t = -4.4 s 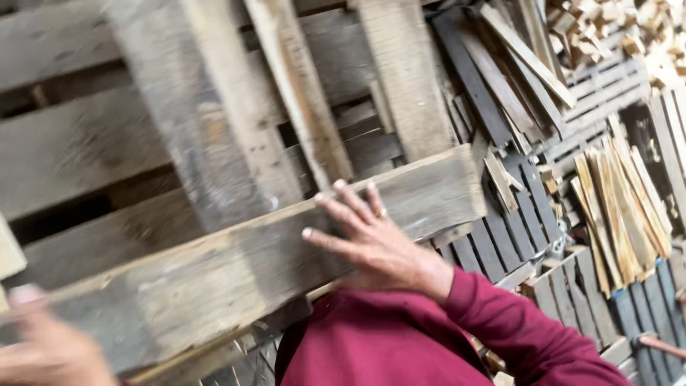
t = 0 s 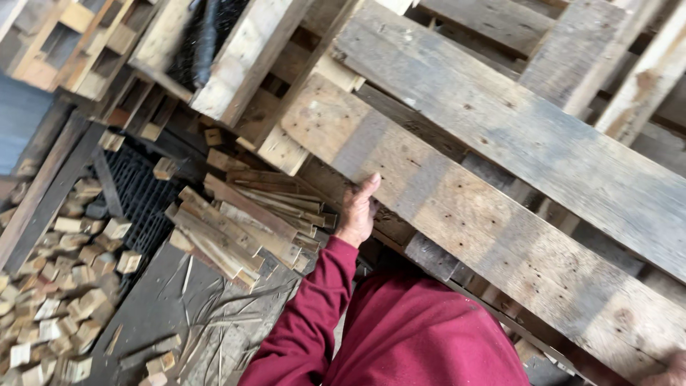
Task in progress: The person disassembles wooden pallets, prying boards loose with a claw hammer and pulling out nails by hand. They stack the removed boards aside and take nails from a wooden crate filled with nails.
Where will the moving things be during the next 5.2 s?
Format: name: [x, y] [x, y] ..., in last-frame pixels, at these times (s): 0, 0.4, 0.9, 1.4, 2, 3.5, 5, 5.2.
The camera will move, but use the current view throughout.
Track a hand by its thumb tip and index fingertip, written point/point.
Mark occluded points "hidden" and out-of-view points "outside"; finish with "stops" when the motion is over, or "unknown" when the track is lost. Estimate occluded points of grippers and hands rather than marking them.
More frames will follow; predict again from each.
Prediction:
weathered gray-blue wooden board: [525, 145] [525, 145] [525, 145] [525, 145] [500, 151] [449, 256] [510, 307] [496, 289]
tan wooden board with gray stripes: [482, 231] [471, 231] [581, 61] [560, 57] [585, 54] stops
left hand: [376, 179]/[375, 172] [362, 187]/[364, 177] [470, 24]/[466, 22] [444, 40]/[438, 46] [405, 117]/[399, 117] [412, 264]/[386, 243] [542, 384]/[636, 351] outside/[647, 355]
right hand: [678, 349]/[682, 345] outside outside outside outside outside/[622, 380] [522, 352]/[581, 381] [529, 360]/[588, 383]

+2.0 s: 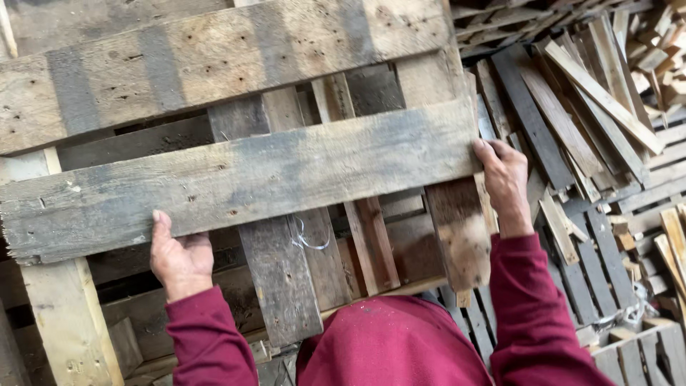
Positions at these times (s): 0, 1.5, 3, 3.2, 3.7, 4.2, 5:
weathered gray-blue wooden board: [247, 180] [290, 295] [342, 311] [318, 314] [297, 278] [289, 283] [305, 299]
left hand: [152, 216]/[160, 208] [273, 331]/[227, 354] [441, 296]/[458, 229] [447, 291]/[465, 224] [203, 327]/[195, 324] [193, 317]/[194, 301] [450, 284]/[454, 211]
right hand: [478, 143]/[474, 143] [502, 256]/[482, 232] [418, 280]/[460, 266] [426, 282]/[465, 260] [486, 250]/[475, 244] [495, 246]/[482, 242] [455, 283]/[483, 248]

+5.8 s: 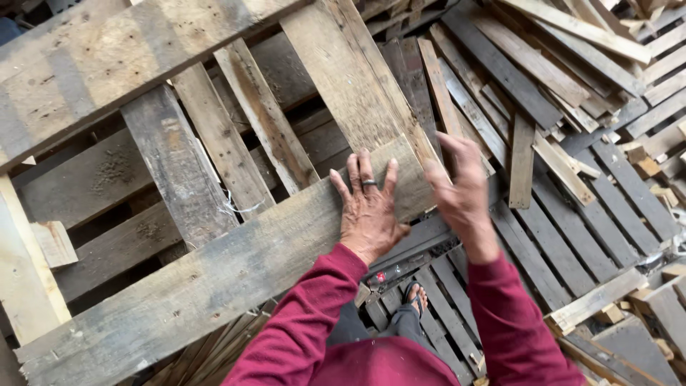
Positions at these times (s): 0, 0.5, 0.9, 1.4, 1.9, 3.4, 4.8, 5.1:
weathered gray-blue wooden board: [230, 277] [262, 293] [260, 290] [212, 270] [210, 254] [189, 262] stops
left hand: [408, 232]/[388, 163] [413, 216]/[402, 168] [420, 222]/[403, 163] [410, 219]/[399, 155] [404, 216]/[398, 158] outside outside outside
right hand: [421, 165]/[428, 137] [290, 95]/[293, 89] [271, 152]/[271, 153] [456, 319]/[454, 320] [488, 382]/[485, 381] [184, 276]/[188, 275] outside outside

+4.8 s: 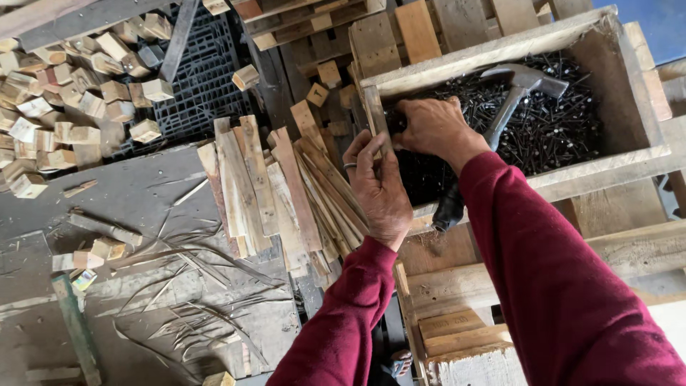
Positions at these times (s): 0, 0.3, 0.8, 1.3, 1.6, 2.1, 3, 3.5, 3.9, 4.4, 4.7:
handful of dark nails: hidden hidden [447, 103] [425, 108] [433, 116] [447, 122] [417, 129] [406, 121] [414, 128] [430, 113] [443, 135]
left hand: [390, 153]/[387, 138] [387, 113]/[383, 97] [432, 63]/[456, 83] [413, 68]/[442, 77] [422, 79]/[450, 80] [434, 77]/[466, 100] [404, 94]/[427, 90] [401, 88]/[417, 96] [388, 85]/[416, 94] [439, 79]/[446, 96] [459, 111]/[464, 123]
right hand: [389, 141]/[397, 109] [403, 135]/[412, 119] [441, 119]/[444, 101] [490, 96]/[486, 89] [504, 117]/[505, 107] [467, 117]/[469, 114] [456, 133]/[444, 128] [480, 124]/[479, 129] [450, 123]/[455, 122] [466, 130]/[475, 128] [475, 113]/[482, 113]

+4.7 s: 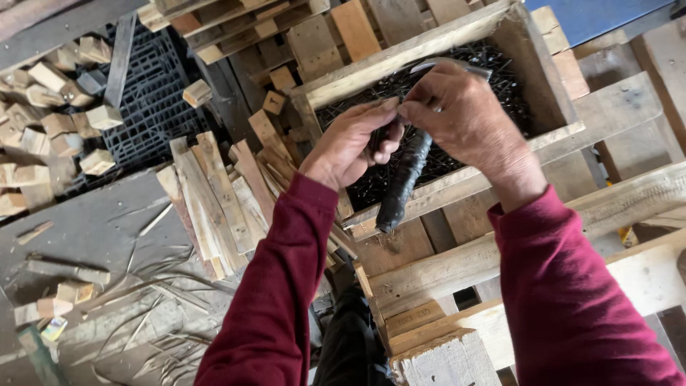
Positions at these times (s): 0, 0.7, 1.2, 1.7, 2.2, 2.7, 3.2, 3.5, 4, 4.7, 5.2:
claw hammer with black handle: [418, 148] [451, 145] outside outside outside outside outside outside outside outside outside
handful of dark nails: [382, 133] [322, 295] outside outside outside outside outside outside outside outside outside
left hand: [393, 108]/[400, 119] [317, 270]/[330, 272] outside outside outside outside outside outside outside outside outside
right hand: [406, 109]/[414, 107] [392, 180]/[438, 150] outside outside outside outside outside outside outside outside outside

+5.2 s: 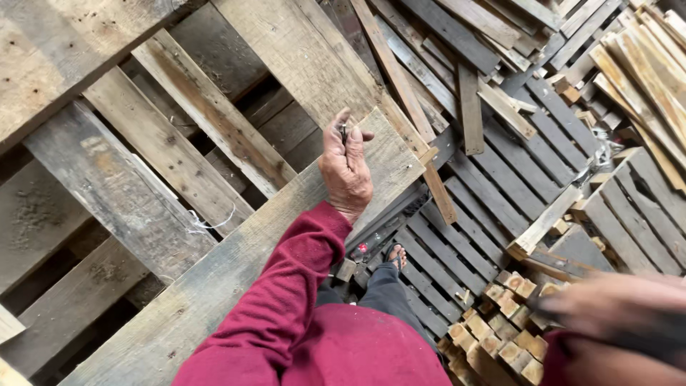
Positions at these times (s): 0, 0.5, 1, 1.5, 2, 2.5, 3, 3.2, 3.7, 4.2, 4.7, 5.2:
claw hammer with black handle: [643, 338] [633, 313] [513, 197] [407, 204] [200, 223] [110, 305] [13, 344] outside [61, 317] [44, 275] [22, 334] [37, 333]
handful of dark nails: [343, 132] [339, 133] [332, 118] [239, 238] [149, 354] outside hidden hidden hidden hidden hidden hidden
left hand: [351, 131]/[352, 117] [349, 129]/[355, 124] [341, 109]/[341, 95] [256, 318]/[267, 310] outside outside outside outside outside outside outside outside
right hand: [617, 323]/[581, 311] [659, 316]/[613, 306] [480, 256]/[472, 256] [404, 253]/[403, 253] [261, 275]/[263, 258] [140, 326]/[165, 300] outside/[39, 301] outside/[23, 313] [36, 311]/[66, 276] [48, 285]/[75, 246] outside/[38, 295] [15, 334]/[48, 298]

